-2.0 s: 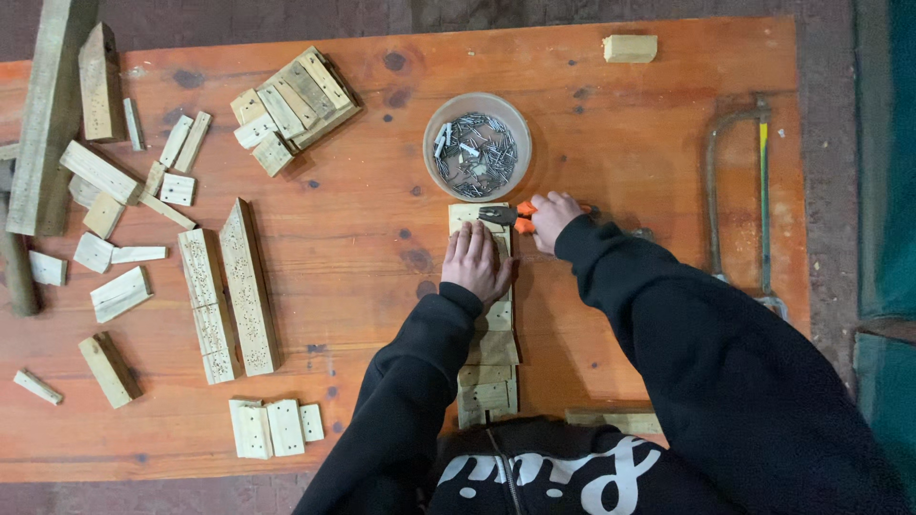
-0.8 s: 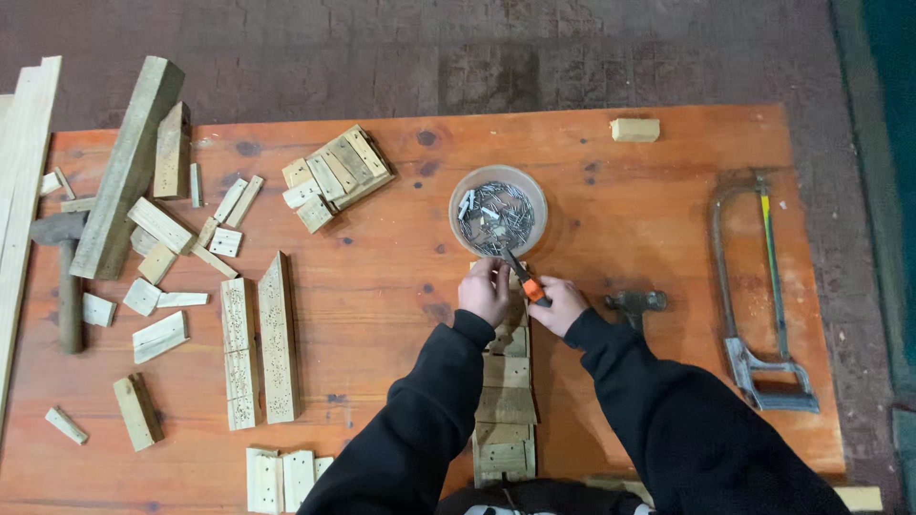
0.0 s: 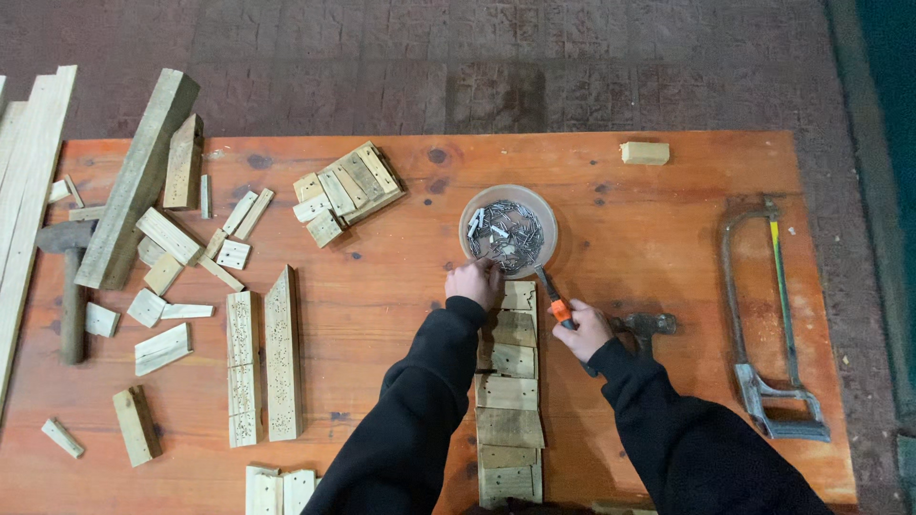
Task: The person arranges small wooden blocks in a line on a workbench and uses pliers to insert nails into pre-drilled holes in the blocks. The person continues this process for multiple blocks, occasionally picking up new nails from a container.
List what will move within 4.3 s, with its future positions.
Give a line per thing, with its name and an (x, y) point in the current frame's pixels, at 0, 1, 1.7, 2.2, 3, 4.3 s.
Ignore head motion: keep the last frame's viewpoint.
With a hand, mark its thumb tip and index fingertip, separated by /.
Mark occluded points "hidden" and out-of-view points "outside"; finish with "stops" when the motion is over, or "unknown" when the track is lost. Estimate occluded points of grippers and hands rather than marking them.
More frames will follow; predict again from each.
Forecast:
orange-handled pliers: (558, 308) (538, 329) (530, 319) (518, 306) (515, 305) (512, 300)
left hand: (497, 271)/(493, 271) (509, 350)/(490, 322) (513, 350)/(492, 318) (512, 337)/(494, 309) (508, 336)/(493, 314) (509, 332)/(491, 316)
right hand: (551, 328)/(568, 338) (539, 354)/(557, 356) (527, 345)/(544, 339) (515, 330)/(535, 320) (515, 329)/(536, 319) (517, 324)/(533, 313)

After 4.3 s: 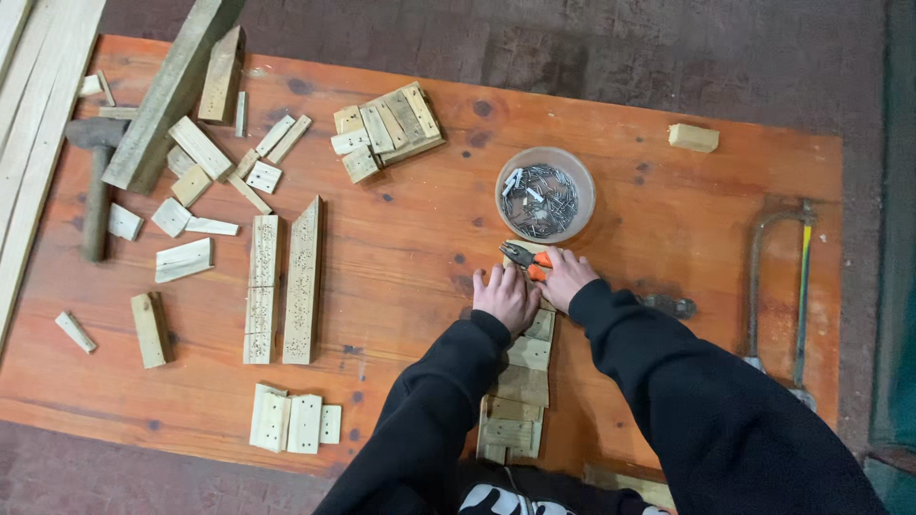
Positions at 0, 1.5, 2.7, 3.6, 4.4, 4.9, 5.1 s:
orange-handled pliers: (537, 263) (537, 263) (540, 265) (556, 259) (571, 267) (592, 316) (593, 334)
left hand: (536, 289)/(520, 272) (536, 283)/(521, 278) (537, 285)/(526, 275) (535, 278)/(526, 275) (542, 238)/(541, 240) (528, 234)/(527, 235) (529, 241)/(529, 238)
right hand: (538, 287)/(555, 279) (543, 291)/(557, 284) (556, 301)/(563, 283) (565, 289)/(578, 287) (572, 300)/(584, 299) (590, 351)/(602, 352) (593, 368)/(602, 369)

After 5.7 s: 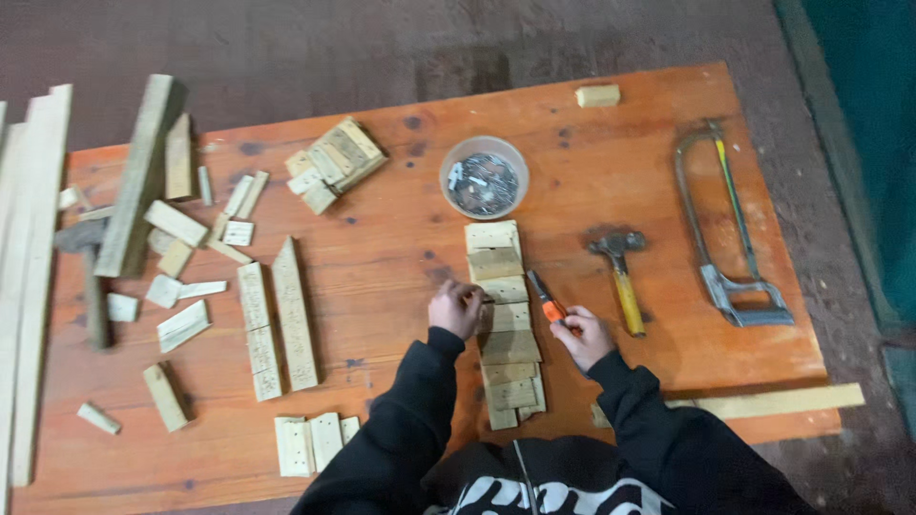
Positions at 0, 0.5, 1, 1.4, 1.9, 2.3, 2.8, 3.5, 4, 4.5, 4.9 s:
orange-handled pliers: (551, 309) (551, 308) (570, 306) (585, 305) (581, 305) (581, 301) (576, 297) stops
small pale wooden block with drilled holes: (512, 395) (512, 395) (512, 395) (512, 395) (512, 395) (512, 395) (512, 395) (512, 395) (507, 395) (443, 422) (373, 426)
left hand: (479, 293)/(477, 293) (478, 333)/(473, 330) (506, 354)/(502, 351) (557, 360)/(553, 339) (575, 355)/(563, 333) (579, 350)/(569, 335) (569, 344)/(565, 320) (501, 365)/(498, 363) (493, 405)/(481, 396) (441, 433)/(429, 426) (379, 438)/(364, 429)
right hand: (549, 327)/(560, 334) (550, 330)/(550, 338) (551, 327)/(567, 326) (569, 325)/(581, 321) (566, 326)/(579, 325) (569, 317)/(582, 320) (561, 313)/(578, 314) (565, 361)/(568, 361) (532, 400)/(528, 385) (467, 413)/(460, 401) (393, 403)/(381, 396)

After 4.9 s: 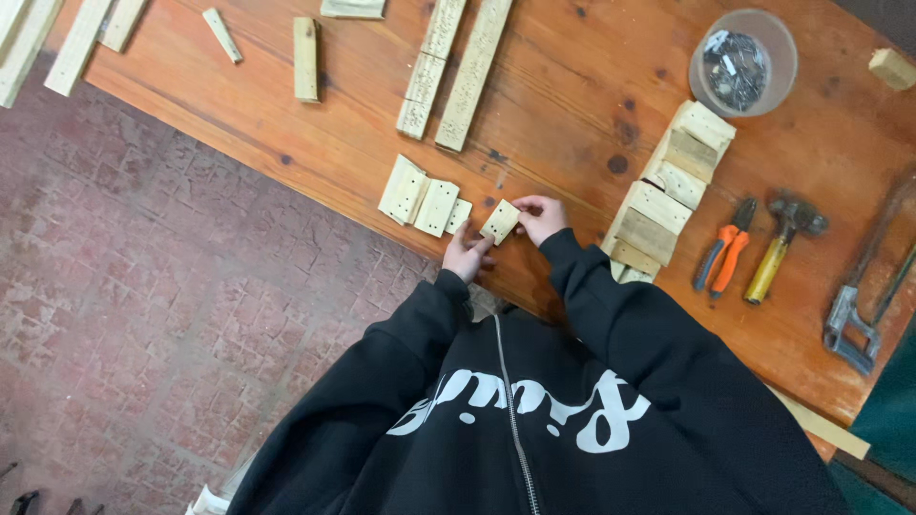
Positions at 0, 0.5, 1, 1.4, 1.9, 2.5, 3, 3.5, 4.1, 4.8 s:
small pale wooden block with drilled holes: (499, 222) (459, 208) (440, 215) (443, 206) stops
narrow tan wooden block: (635, 259) (635, 259) (635, 259) (635, 259) (635, 259) (633, 253) (595, 244) (501, 225) (478, 224) (464, 219)
left hand: (496, 236)/(472, 222) (438, 214)/(410, 197) (424, 226)/(409, 222) (499, 223)/(495, 224) (596, 256)/(584, 243) (615, 257)/(598, 245) (576, 257)/(560, 248) (497, 244)/(487, 245) (457, 234)/(445, 232) (440, 230)/(435, 229)
right hand: (518, 217)/(511, 204) (479, 205)/(473, 194) (457, 205)/(457, 197) (536, 226)/(538, 220) (640, 284)/(642, 279) (651, 272)/(651, 264) (617, 251)/(618, 240) (515, 208)/(516, 200) (485, 206)/(483, 188) (467, 202)/(459, 192)

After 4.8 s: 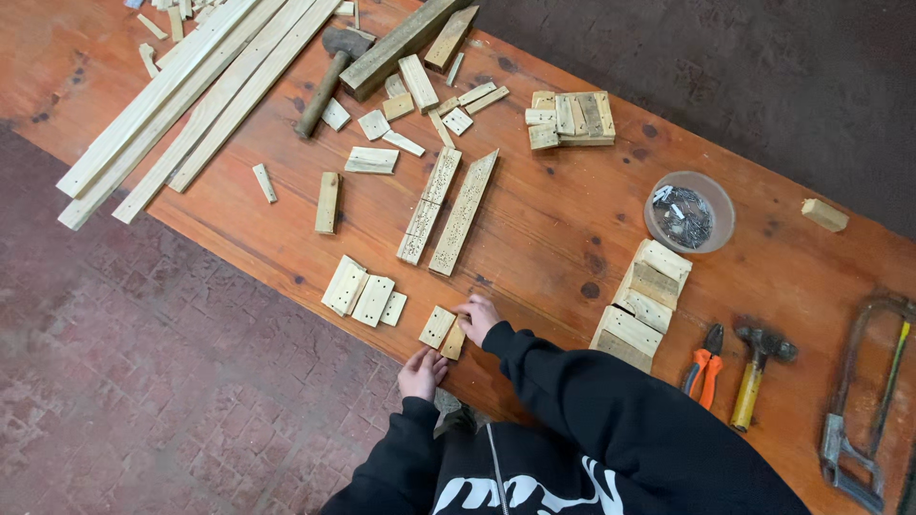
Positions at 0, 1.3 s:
left hand: (433, 347)/(429, 346) (478, 348)/(478, 349)
right hand: (459, 322)/(452, 313) (523, 330)/(525, 321)

